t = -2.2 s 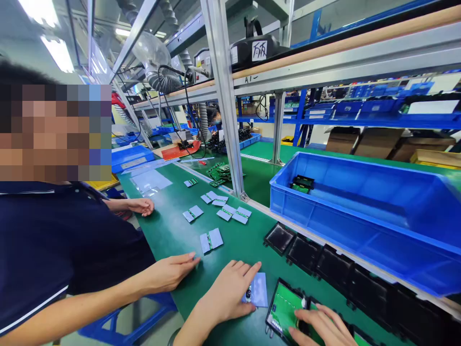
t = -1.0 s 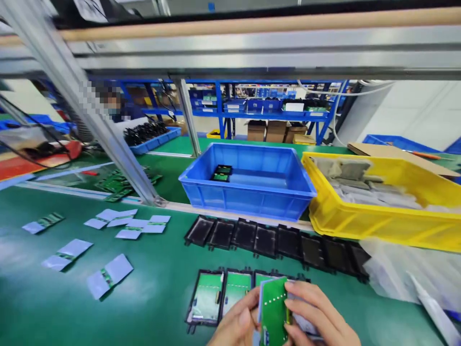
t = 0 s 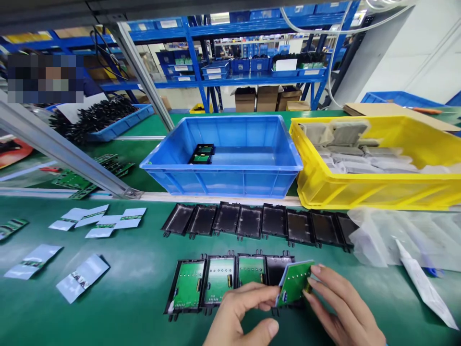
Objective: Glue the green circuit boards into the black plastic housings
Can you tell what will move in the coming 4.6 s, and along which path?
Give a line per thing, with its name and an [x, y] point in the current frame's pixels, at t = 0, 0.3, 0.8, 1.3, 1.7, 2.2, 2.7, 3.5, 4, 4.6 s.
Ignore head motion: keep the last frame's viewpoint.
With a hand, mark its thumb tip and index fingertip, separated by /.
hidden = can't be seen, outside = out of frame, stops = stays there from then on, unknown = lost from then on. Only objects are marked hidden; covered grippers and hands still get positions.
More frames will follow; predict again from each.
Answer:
green circuit board with pale blue backing: [295, 283] [300, 276] [287, 281] [284, 281] [283, 281] [283, 280] [282, 280] [285, 278] stops
left hand: [271, 327]/[273, 291] [261, 317]/[265, 292] [270, 311]/[277, 288] [288, 320]/[281, 288] [286, 325]/[282, 289] [287, 319]/[282, 287] [286, 309]/[282, 288] [274, 284]/[281, 249] [272, 279]/[281, 250] [273, 277]/[280, 252]
right hand: [312, 292]/[306, 282] [318, 291]/[311, 279] [305, 288]/[295, 279] [298, 279]/[292, 280] [296, 275]/[290, 277] [306, 281]/[293, 276] [305, 290]/[289, 279] [295, 272]/[288, 247] [293, 266]/[287, 253] [292, 262]/[287, 254]

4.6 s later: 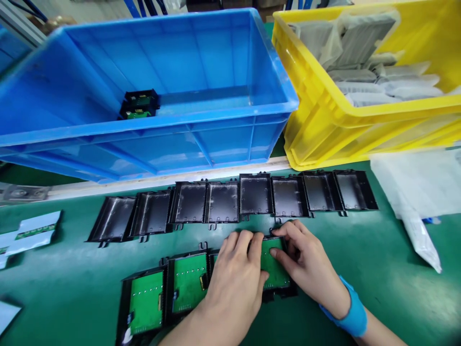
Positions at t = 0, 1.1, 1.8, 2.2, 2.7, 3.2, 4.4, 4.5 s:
green circuit board with pale blue backing: [274, 262] [271, 274] stops
white glue tube: [420, 236] [420, 236] [450, 249] [450, 248] outside hidden [302, 313] [301, 314]
left hand: [257, 266]/[264, 236] [252, 263]/[254, 232] [253, 262]/[260, 231] [377, 217]/[401, 206] [383, 207]/[378, 200] [298, 285]/[297, 228] [275, 313]/[258, 254] [275, 313]/[258, 254]
right hand: [280, 244]/[274, 237] [373, 239]/[369, 240] outside/[454, 246] outside/[451, 243] outside unknown

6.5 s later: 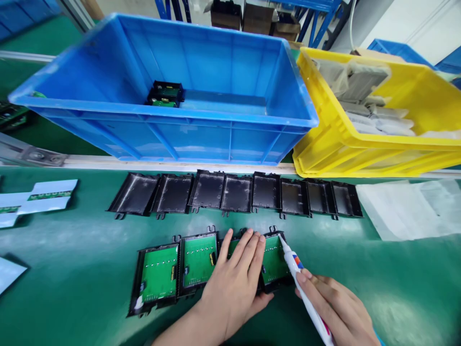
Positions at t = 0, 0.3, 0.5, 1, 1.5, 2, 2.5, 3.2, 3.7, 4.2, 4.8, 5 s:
white glue tube: [305, 288] [305, 288] [305, 288] [305, 289] [372, 277] [327, 262] [308, 265] [304, 262] [304, 259] [303, 258] stops
left hand: [277, 288]/[266, 239] [277, 288]/[266, 240] [278, 287]/[266, 240] [278, 287]/[266, 240] [279, 291]/[266, 240] [279, 286]/[264, 236] [275, 284]/[264, 236] [275, 283]/[265, 236] [270, 282]/[264, 237] stops
right hand: [317, 319]/[301, 277] [319, 321]/[303, 278] [318, 318]/[303, 279] [316, 304]/[300, 278] [352, 264]/[341, 254] [322, 256]/[316, 258] [297, 262]/[293, 265] [296, 256]/[292, 263] [297, 253]/[293, 259] [296, 252]/[293, 260] [298, 247]/[291, 256] [292, 254]/[289, 255]

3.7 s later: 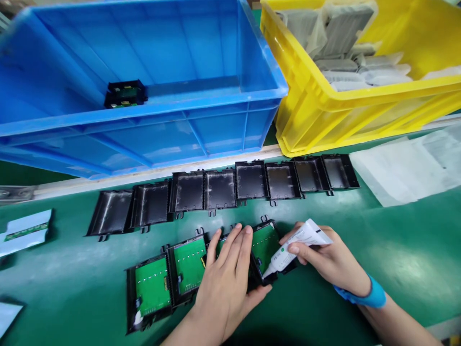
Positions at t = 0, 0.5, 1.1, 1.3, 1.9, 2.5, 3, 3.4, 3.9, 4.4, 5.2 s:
white glue tube: [295, 247] [294, 246] [294, 244] [293, 244] [291, 242] [291, 241] [291, 240] [291, 240] [291, 240] [291, 238] [301, 249]
right hand: [287, 243]/[284, 249] [286, 242]/[285, 250] [287, 237]/[283, 245] [282, 244]/[281, 245] [279, 243]/[281, 245] [279, 243]/[283, 248] [279, 242]/[283, 247] [279, 244]/[282, 247] [279, 243]/[283, 250] [280, 241]/[283, 248] [282, 262]/[281, 254]

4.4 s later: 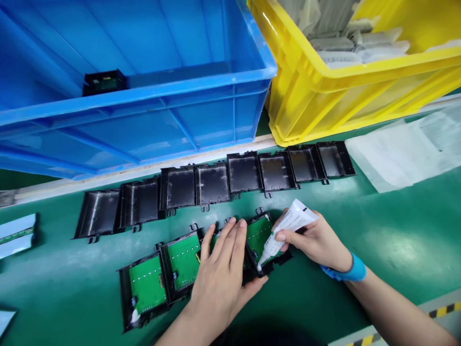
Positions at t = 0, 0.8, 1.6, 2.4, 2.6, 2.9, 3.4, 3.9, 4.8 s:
white glue tube: [285, 230] [294, 241] [295, 241] [317, 221] [317, 215] [299, 230] [248, 280] [235, 287] [232, 287]
left hand: [262, 267]/[247, 224] [262, 266]/[247, 223] [260, 266]/[246, 223] [265, 280]/[248, 224] [242, 291]/[216, 226] [230, 302]/[197, 234] [233, 297]/[208, 235] stops
right hand: [273, 233]/[278, 240] [275, 254]/[275, 246] [277, 255]/[276, 248] [328, 198]/[313, 202] [336, 208]/[320, 201] [301, 232]/[298, 215] [259, 299]/[241, 272] [244, 310]/[222, 275] [240, 324]/[222, 281]

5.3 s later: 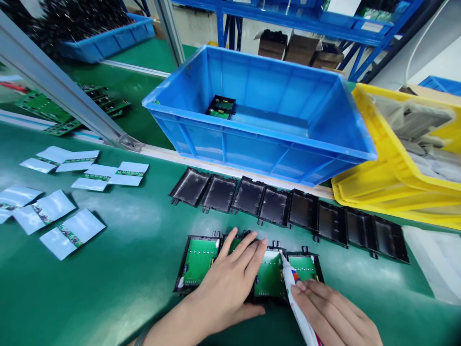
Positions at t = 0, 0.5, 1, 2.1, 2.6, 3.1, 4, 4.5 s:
white glue tube: [299, 301] [299, 304] [299, 306] [315, 288] [300, 283] [302, 286] [302, 285] [300, 281]
left hand: [268, 311]/[269, 243] [269, 313]/[269, 243] [267, 313]/[268, 244] [269, 315]/[269, 243] [266, 311]/[268, 242] [265, 310]/[268, 244] [259, 305]/[268, 241] [263, 308]/[269, 241]
right hand: [307, 340]/[288, 292] outside/[290, 294] outside/[290, 294] [297, 282]/[296, 287] [286, 279]/[285, 287] [285, 283]/[285, 285] [284, 283]/[284, 284] [283, 278]/[283, 280]

